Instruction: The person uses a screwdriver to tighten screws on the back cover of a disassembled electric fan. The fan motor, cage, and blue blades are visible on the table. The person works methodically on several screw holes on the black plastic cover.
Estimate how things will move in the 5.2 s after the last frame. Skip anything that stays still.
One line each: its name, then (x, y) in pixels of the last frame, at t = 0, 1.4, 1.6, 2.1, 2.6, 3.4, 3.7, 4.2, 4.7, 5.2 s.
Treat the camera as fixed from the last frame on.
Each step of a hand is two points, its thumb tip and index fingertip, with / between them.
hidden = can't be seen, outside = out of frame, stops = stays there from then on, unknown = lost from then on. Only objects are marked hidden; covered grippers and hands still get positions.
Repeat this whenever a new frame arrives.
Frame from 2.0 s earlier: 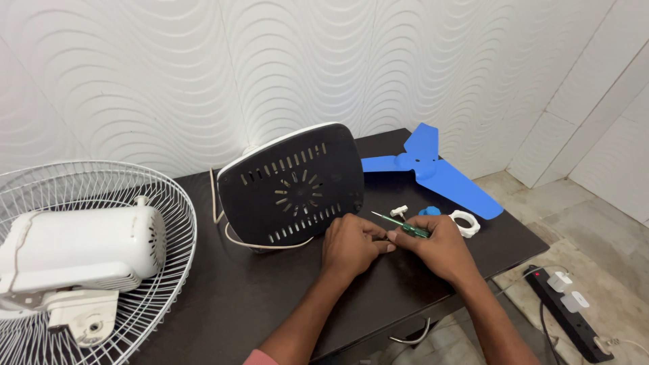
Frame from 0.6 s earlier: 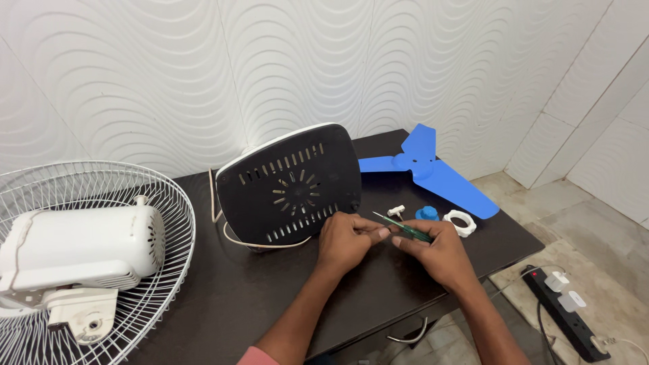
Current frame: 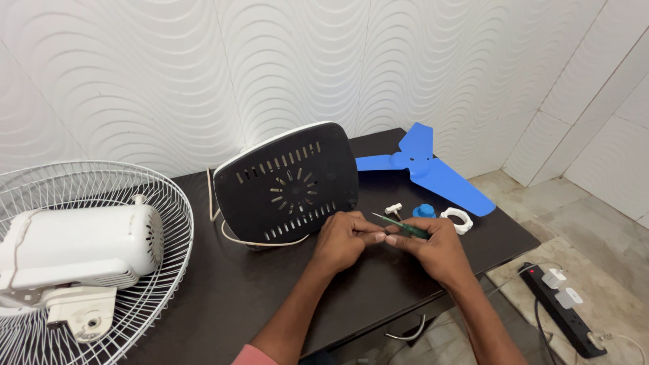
green-handled screwdriver: (401, 225) (396, 232) (415, 225) (426, 227) (425, 226) (440, 206) (396, 210) (381, 194) (378, 204) (364, 239)
fan base with black vented cover: (287, 186) (287, 186) (287, 186) (287, 186) (287, 186) (287, 186) (287, 186) (307, 194) (262, 197) (268, 195)
left hand: (384, 238)/(383, 229) (381, 233)/(371, 232) (394, 234)/(389, 232) (402, 234)/(402, 225) (399, 235)/(401, 221) (396, 215)/(397, 201) (309, 208)/(295, 186) (266, 207)/(226, 176) (262, 208)/(202, 173) (330, 243)/(320, 179)
right hand: (390, 240)/(390, 231) (394, 245)/(396, 234) (410, 236)/(419, 228) (429, 240)/(429, 226) (422, 231)/(425, 225) (458, 211)/(438, 213) (399, 223)/(401, 215) (380, 197)/(376, 185) (373, 206)/(378, 202) (364, 233)/(373, 244)

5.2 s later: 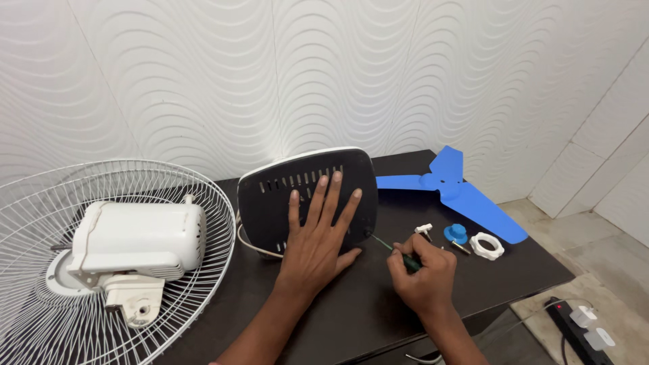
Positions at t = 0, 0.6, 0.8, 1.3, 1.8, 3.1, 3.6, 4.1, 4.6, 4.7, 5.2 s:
green-handled screwdriver: (396, 253) (391, 247) (391, 247) (389, 245) (388, 248) (387, 244) (387, 243) (399, 237) (396, 220) (395, 238) (388, 238)
left hand: (361, 255)/(358, 191) (357, 246)/(358, 190) (357, 246)/(358, 190) (358, 246)/(358, 190) (358, 246)/(358, 191) (356, 244)/(353, 190) (357, 243)/(348, 188) (352, 204)/(338, 159) (346, 192)/(347, 148) (353, 215)/(364, 172) (354, 239)/(364, 192)
right hand: (396, 247)/(405, 259) (390, 246)/(396, 251) (388, 244)/(393, 248) (387, 244)/(393, 249) (386, 246)/(393, 254) (383, 241)/(388, 249) (383, 239)/(386, 246) (399, 233)/(403, 238) (392, 218)/(393, 207) (391, 233)/(392, 226) (386, 236)/(389, 232)

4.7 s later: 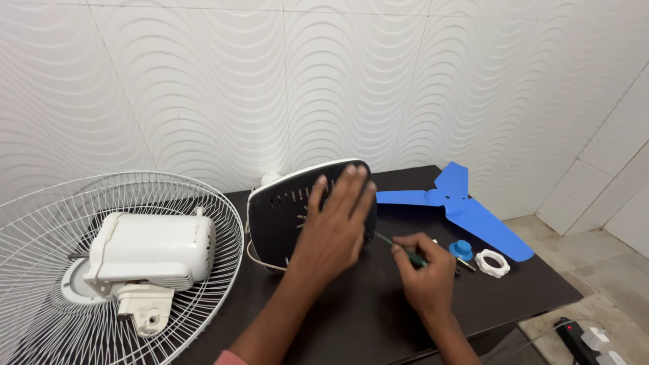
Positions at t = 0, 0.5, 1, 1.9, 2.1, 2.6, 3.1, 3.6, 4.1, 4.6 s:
green-handled screwdriver: (400, 248) (393, 249) (391, 247) (391, 246) (391, 248) (390, 249) stops
left hand: (359, 226)/(369, 183) (359, 249)/(370, 203) (360, 247)/(363, 197) (367, 172)/(331, 166) stops
right hand: (395, 244)/(396, 237) (390, 247)/(393, 243) (386, 247)/(388, 242) (388, 245)/(384, 241) (385, 246)/(382, 241) (384, 246)/(381, 241) (384, 248)/(381, 244) (384, 241)/(380, 261) (380, 253)/(382, 259) (378, 242)/(380, 236)

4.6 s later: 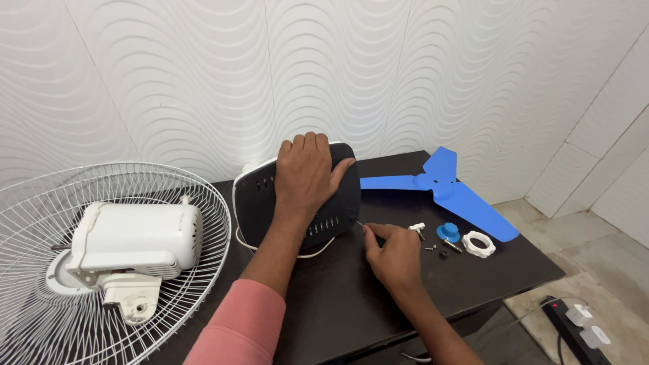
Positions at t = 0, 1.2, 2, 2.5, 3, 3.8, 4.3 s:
right hand: (366, 227)/(368, 221) (366, 235)/(367, 222) (365, 235)/(365, 223) (369, 225)/(370, 223) (368, 252)/(366, 222) (368, 232)/(363, 221) (365, 232)/(364, 223)

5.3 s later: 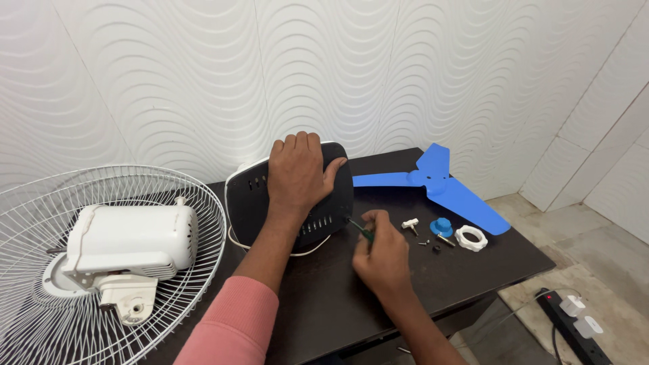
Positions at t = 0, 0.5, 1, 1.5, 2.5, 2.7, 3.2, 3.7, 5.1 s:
right hand: (364, 231)/(367, 218) (364, 236)/(374, 216) (369, 227)/(371, 218) (363, 234)/(361, 227) (366, 240)/(371, 235) (365, 228)/(369, 248) (364, 223)/(363, 223) (360, 232)/(366, 220) (361, 232)/(367, 228)

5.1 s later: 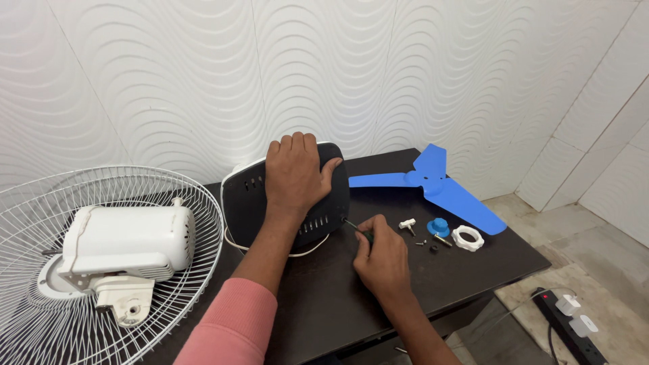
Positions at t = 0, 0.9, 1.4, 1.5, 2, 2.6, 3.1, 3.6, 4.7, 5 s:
green-handled screwdriver: (362, 233) (362, 236) (368, 227) (368, 229) (363, 222) (359, 222) stops
left hand: (338, 161)/(309, 154) (338, 182)/(331, 140) (331, 219)/(342, 205) (329, 216)/(337, 204) (325, 214)/(334, 203) (327, 201)/(332, 179) (317, 152)/(290, 152) stops
right hand: (359, 232)/(365, 228) (360, 235)/(363, 232) (369, 225)/(366, 227) (368, 230)/(365, 228) (360, 221)/(359, 219) (355, 219)/(356, 210) (356, 220)/(343, 215) (355, 240)/(346, 208) (357, 213)/(357, 211) (355, 223)/(362, 202)

